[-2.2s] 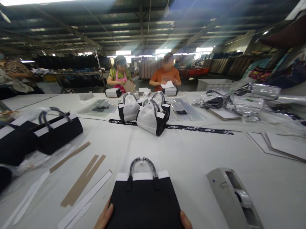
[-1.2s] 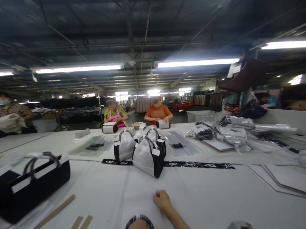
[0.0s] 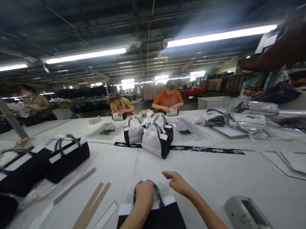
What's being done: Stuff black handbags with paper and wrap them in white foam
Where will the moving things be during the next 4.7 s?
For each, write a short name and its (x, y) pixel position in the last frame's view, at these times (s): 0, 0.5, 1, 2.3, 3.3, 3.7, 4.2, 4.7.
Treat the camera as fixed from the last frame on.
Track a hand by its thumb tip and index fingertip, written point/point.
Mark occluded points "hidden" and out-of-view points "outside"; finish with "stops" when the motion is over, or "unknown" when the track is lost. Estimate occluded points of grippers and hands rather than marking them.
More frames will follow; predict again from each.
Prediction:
black handbag: (154, 216) (154, 216) outside outside stops
white foam sheet: (154, 193) (152, 196) (148, 194) (139, 209) (141, 218) outside outside outside
left hand: (154, 188)/(150, 186) (153, 192)/(150, 189) (150, 178)/(150, 181) outside/(146, 217) outside outside outside outside
right hand: (171, 184)/(161, 178) (141, 227)/(142, 206) (140, 223)/(144, 209) (150, 220)/(147, 226) outside outside unknown

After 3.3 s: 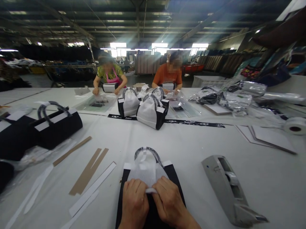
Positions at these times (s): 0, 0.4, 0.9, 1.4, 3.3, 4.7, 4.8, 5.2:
white foam sheet: (146, 173) (147, 183) (146, 190) (148, 193) outside outside outside outside
left hand: (140, 186)/(146, 194) (157, 218)/(155, 187) outside/(160, 200) outside/(163, 202) outside/(159, 208) outside/(159, 213) outside/(160, 217) outside/(164, 224)
right hand: (154, 190)/(153, 196) (164, 212)/(161, 197) outside outside/(171, 206) outside outside outside outside

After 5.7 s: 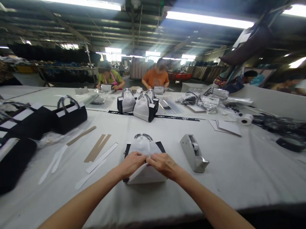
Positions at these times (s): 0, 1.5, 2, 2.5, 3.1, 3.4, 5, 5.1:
white foam sheet: (146, 167) (147, 164) (146, 163) (147, 160) (147, 160) (147, 160) hidden (147, 161)
green smartphone: hidden hidden hidden hidden (184, 216) (185, 217) (252, 174) (256, 175)
left hand: (145, 163)/(148, 162) (154, 172)/(148, 154) (154, 172)/(148, 154) (155, 170)/(147, 152) unknown

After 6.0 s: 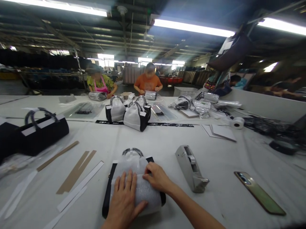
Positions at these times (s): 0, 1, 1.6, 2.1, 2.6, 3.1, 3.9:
piece of clear tape: hidden hidden (216, 188) (208, 192) (206, 188) (203, 190) (152, 177)
left hand: (143, 198)/(138, 173) (144, 201)/(143, 179) (143, 204)/(142, 180) (147, 204)/(143, 178) (148, 202)/(143, 177) (147, 203)/(143, 179) (146, 201)/(143, 176)
right hand: (145, 176)/(147, 175) (199, 170)/(201, 177) (216, 187)/(215, 190) (206, 192)/(203, 195) (204, 188)/(202, 189) (205, 192)/(203, 196) (157, 182)/(155, 187)

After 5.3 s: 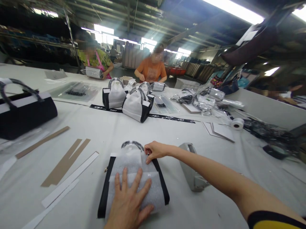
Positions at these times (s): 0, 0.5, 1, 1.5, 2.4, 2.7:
white foam sheet: (134, 184) (134, 186) (130, 190) (131, 189) (133, 193) (134, 191)
piece of clear tape: (146, 156) (138, 171) hidden hidden hidden hidden
left hand: (147, 202)/(151, 179) (142, 205)/(147, 181) (116, 188)/(116, 183) (114, 180)/(114, 180) (127, 213)/(123, 187) (127, 211)/(123, 187)
right hand: (147, 163)/(148, 155) (140, 170)/(136, 171) (130, 180)/(129, 178) (121, 191)/(118, 189) (214, 176)/(213, 179) (207, 174)/(206, 175)

